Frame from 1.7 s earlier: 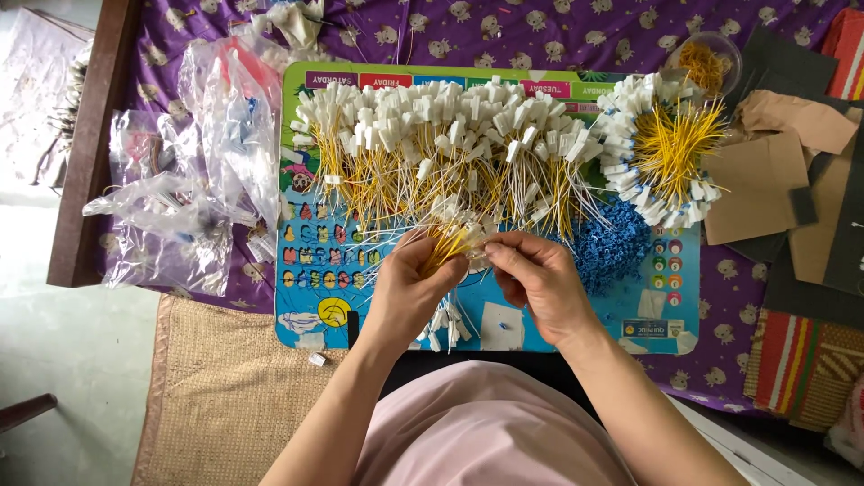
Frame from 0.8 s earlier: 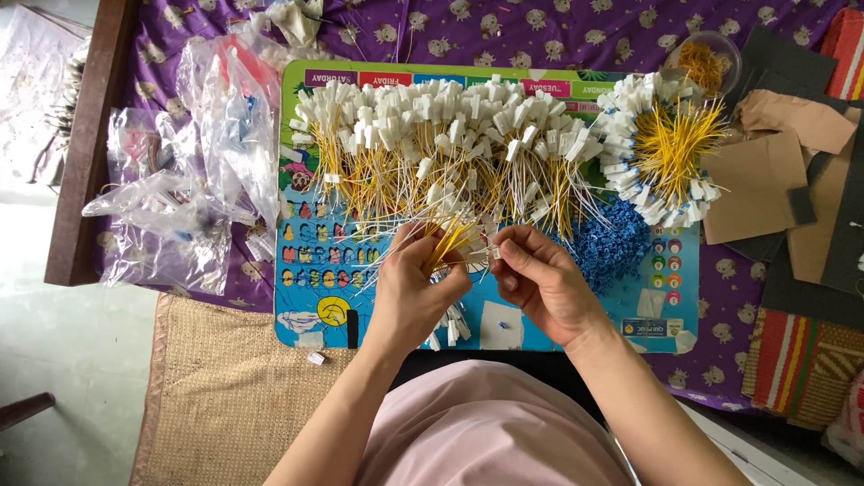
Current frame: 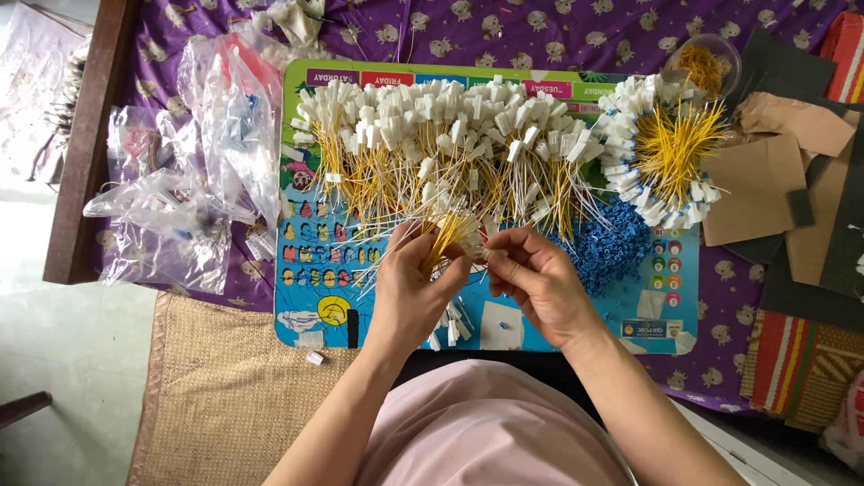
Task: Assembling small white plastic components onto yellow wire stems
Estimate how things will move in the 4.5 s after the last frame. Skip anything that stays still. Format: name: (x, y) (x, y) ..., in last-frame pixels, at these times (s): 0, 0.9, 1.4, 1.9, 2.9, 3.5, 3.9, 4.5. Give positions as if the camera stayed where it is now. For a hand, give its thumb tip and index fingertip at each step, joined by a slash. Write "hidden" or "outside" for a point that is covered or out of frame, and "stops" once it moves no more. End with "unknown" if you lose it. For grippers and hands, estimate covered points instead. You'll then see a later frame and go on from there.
bundle of yellow wires with white connectors: (450, 232) (457, 220) (438, 224) (432, 223) (457, 231) (461, 230) (454, 225) (452, 219)
white wire with plastic connector: hidden hidden (458, 314) (490, 284) (496, 252) (491, 262) (495, 256) hidden
left hand: (458, 261)/(451, 268) (466, 248)/(461, 253) (430, 234)/(437, 244) (444, 250)/(440, 258) (470, 264)/(459, 278) (470, 267)/(447, 286) (472, 262)/(447, 279) (461, 245)/(461, 260)
right hand: (490, 257)/(488, 248) (487, 245)/(479, 240) (459, 318)/(467, 318) (481, 295)/(470, 279) (492, 259)/(492, 240) (482, 271)/(482, 249) (490, 264)/(490, 244) (506, 242)/(522, 227)

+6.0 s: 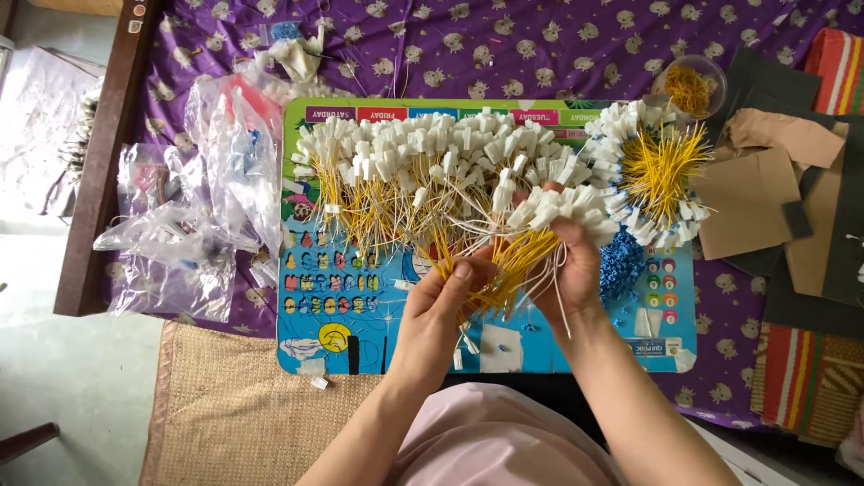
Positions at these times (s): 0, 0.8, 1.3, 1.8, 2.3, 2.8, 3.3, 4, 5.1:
bundle of yellow wires with white connectors: (533, 240) (508, 188) (509, 200) stops
small bunch of yellow wires: (443, 262) (380, 227) (344, 270) (340, 295) (398, 286) (400, 285) (404, 289) (409, 295) (422, 298)
white wire with plastic connector: (402, 285) (402, 285) (402, 285) (396, 280) (432, 287) (441, 276) (441, 283) (439, 303) (457, 327)
left hand: (468, 266)/(495, 265) (400, 245)/(426, 242) (351, 285)/(362, 288) (362, 304)/(363, 311) (416, 303)/(414, 310) (411, 297)/(407, 304) (407, 303)/(405, 307) (417, 306)/(411, 306) (436, 316)/(430, 322)
right hand: (550, 225)/(540, 187) (484, 163)/(583, 106) (491, 209)/(513, 174) (412, 290)/(398, 282) (438, 286)/(433, 271) (447, 277)/(447, 255) (441, 285)/(443, 264) (436, 305)/(438, 283) (476, 306)/(456, 299)

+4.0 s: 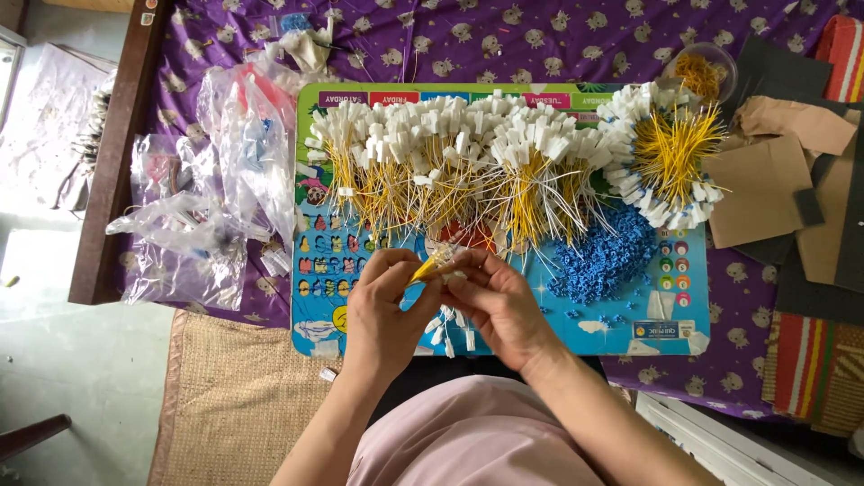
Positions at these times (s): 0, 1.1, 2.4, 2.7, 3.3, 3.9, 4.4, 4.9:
small bunch of yellow wires: (425, 269) (438, 271) (409, 261) (435, 269) (437, 262) (453, 263) (375, 228) (387, 244)
white wire with plastic connector: (456, 274) (476, 297) hidden hidden hidden hidden hidden hidden
white wire with plastic connector: hidden hidden (484, 304) (465, 279) (474, 272) (470, 274) hidden hidden
white wire with plastic connector: hidden hidden hidden hidden hidden hidden (414, 311) (440, 266)
left hand: (434, 279)/(428, 280) (453, 288)/(447, 295) (421, 272)/(429, 278) (439, 286)/(441, 294) (451, 276)/(449, 283) (458, 276)/(456, 284) (391, 234)/(400, 252) (409, 252)/(408, 250)
right hand: (452, 280)/(453, 259) (492, 280)/(472, 275) (482, 309)/(488, 307) (476, 285)/(468, 275) (489, 271)/(473, 266) (477, 273)/(464, 270) (428, 305)/(422, 288) (447, 269)/(438, 243)

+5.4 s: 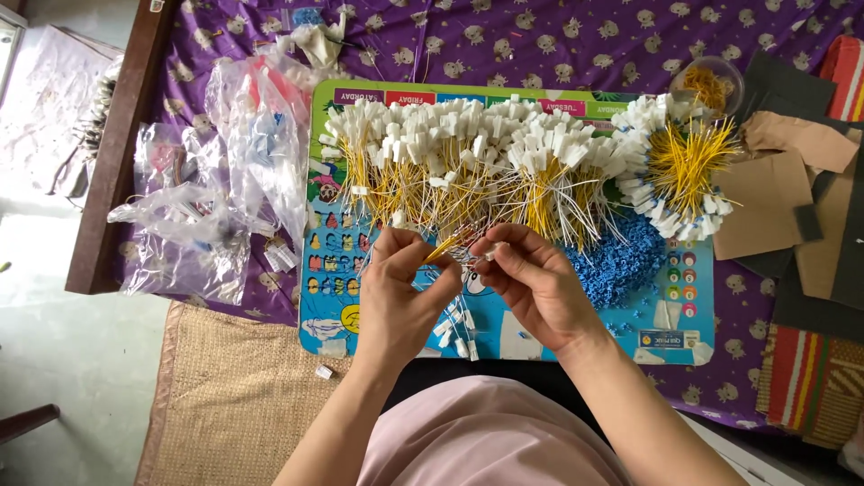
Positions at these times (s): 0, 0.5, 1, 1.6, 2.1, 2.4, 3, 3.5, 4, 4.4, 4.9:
small bunch of yellow wires: (440, 250) (446, 253) (457, 256) (448, 253) (423, 251) (449, 255) (450, 256) (465, 257) (483, 261) (489, 270) (486, 276)
white wire with plastic connector: hidden hidden hidden hidden (472, 305) (512, 249) (484, 298) (523, 311) (508, 312) stops
left hand: (455, 267)/(449, 269) (454, 268)/(453, 274) (468, 273)/(464, 276) (467, 258)/(464, 262) (441, 260)/(438, 265) (457, 267)/(457, 277) (469, 267)/(468, 270) (474, 275)/(470, 270) (486, 269)/(486, 269) (487, 271)/(488, 277) (490, 278)/(490, 282)
right hand: (500, 247)/(489, 234) (503, 250)/(496, 237) (499, 252)/(494, 238) (489, 247)/(487, 235) (470, 314)/(474, 306) (488, 265)/(483, 266) (503, 259)/(487, 259) (515, 260)/(500, 253) (505, 264)/(496, 266) (502, 262)/(493, 262) (499, 269)/(492, 266)

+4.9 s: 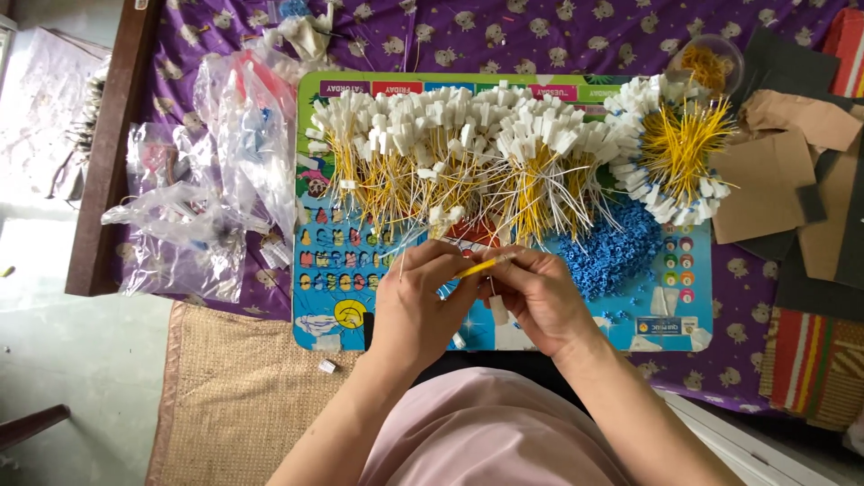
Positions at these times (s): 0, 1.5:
small bunch of yellow wires: (473, 267) (447, 238)
white wire with plastic connector: (497, 304) (487, 268)
right hand: (488, 260)/(481, 256) (507, 262)/(496, 252)

